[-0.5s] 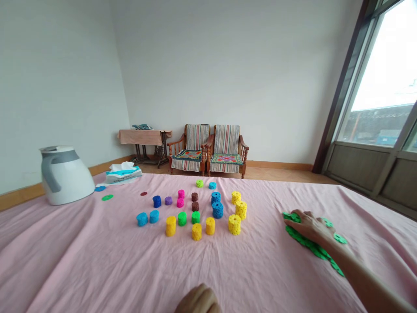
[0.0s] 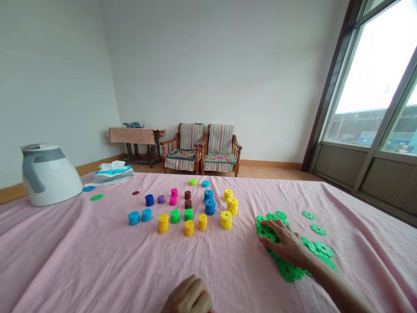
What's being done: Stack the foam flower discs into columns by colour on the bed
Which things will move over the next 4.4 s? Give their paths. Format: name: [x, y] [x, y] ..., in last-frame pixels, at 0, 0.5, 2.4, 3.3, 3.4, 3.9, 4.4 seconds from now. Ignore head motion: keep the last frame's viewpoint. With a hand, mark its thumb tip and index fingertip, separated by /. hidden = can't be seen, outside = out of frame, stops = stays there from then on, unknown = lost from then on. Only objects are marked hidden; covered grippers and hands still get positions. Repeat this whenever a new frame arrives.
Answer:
pile of green flower discs: [293, 248] [292, 251] [281, 254] [283, 261] [283, 260] [277, 260] [265, 252]
right hand: [262, 233]/[261, 224] [281, 218]/[282, 212] [281, 223]/[278, 218] [300, 288]/[305, 251] [294, 286]/[300, 251] [279, 277]/[285, 242] [271, 262]/[273, 234]

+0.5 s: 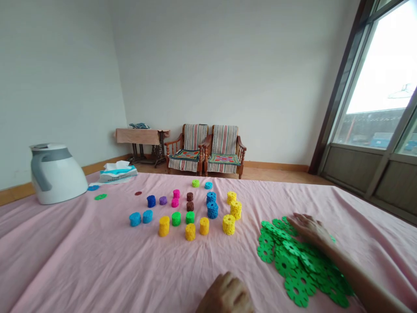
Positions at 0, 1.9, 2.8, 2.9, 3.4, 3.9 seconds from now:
pile of green flower discs: [300, 261] [288, 264] [291, 272] [290, 271] [284, 271] [271, 263]
left hand: [259, 311]/outside outside [296, 247]/[280, 224] [297, 240]/[280, 224] [291, 258]/[283, 247] [257, 288]/[258, 253]
right hand: [288, 224]/[289, 217] [288, 230]/[285, 224] [310, 304]/[315, 262] [303, 302]/[309, 261] [286, 290]/[293, 251] [277, 273]/[279, 242]

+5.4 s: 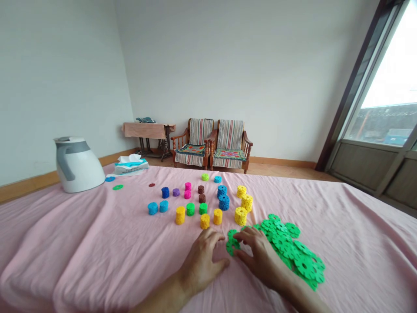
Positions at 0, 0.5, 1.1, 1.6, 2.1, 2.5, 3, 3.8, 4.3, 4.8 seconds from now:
green flower disc: hidden hidden [235, 238] [240, 230] hidden hidden hidden hidden hidden hidden
green flower disc: hidden hidden hidden hidden [244, 229] [244, 229] [245, 232] [233, 235] hidden hidden
left hand: [224, 263]/[227, 244] [233, 257]/[235, 242] [227, 255]/[226, 243] [228, 253]/[228, 240] [231, 256]/[231, 237] [234, 254]/[235, 240] [234, 255]/[232, 241] [232, 254]/[230, 234] [230, 254]/[229, 237] [231, 255]/[231, 238]
right hand: [239, 247]/[235, 242] [240, 243]/[225, 233] [239, 244]/[231, 236] [242, 227]/[244, 232] [245, 222]/[246, 229] [245, 235]/[246, 229] [243, 235]/[246, 234] [238, 231]/[236, 232] [244, 240]/[237, 236] [251, 235]/[249, 232]

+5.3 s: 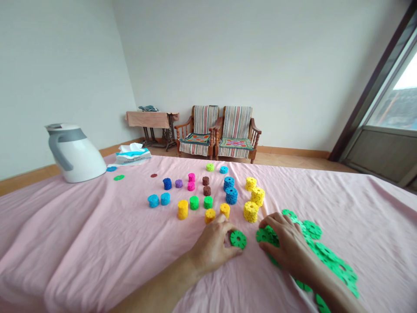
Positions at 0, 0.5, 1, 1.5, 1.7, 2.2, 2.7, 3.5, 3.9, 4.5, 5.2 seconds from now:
green flower disc: [263, 236] [241, 236] hidden hidden hidden hidden hidden hidden hidden hidden hidden
green flower disc: hidden hidden hidden [269, 227] [269, 228] [245, 231] hidden hidden hidden hidden hidden
green flower disc: hidden hidden hidden hidden hidden hidden hidden hidden hidden [268, 224] [237, 229]
left hand: [241, 254]/[240, 240] [242, 254]/[237, 242] [242, 255]/[237, 241] [244, 254]/[240, 238] [244, 253]/[240, 236] [244, 255]/[239, 231] [238, 254]/[237, 230] [236, 250]/[238, 234] [239, 252]/[242, 231] stops
right hand: [265, 239]/[261, 234] [244, 230]/[246, 234] [262, 219]/[260, 226] [267, 229]/[266, 221] [267, 230]/[268, 226] [249, 238]/[245, 224] [250, 245]/[240, 227] [255, 242]/[243, 223] [270, 224]/[265, 221] [271, 225]/[267, 229] [241, 228]/[240, 229]

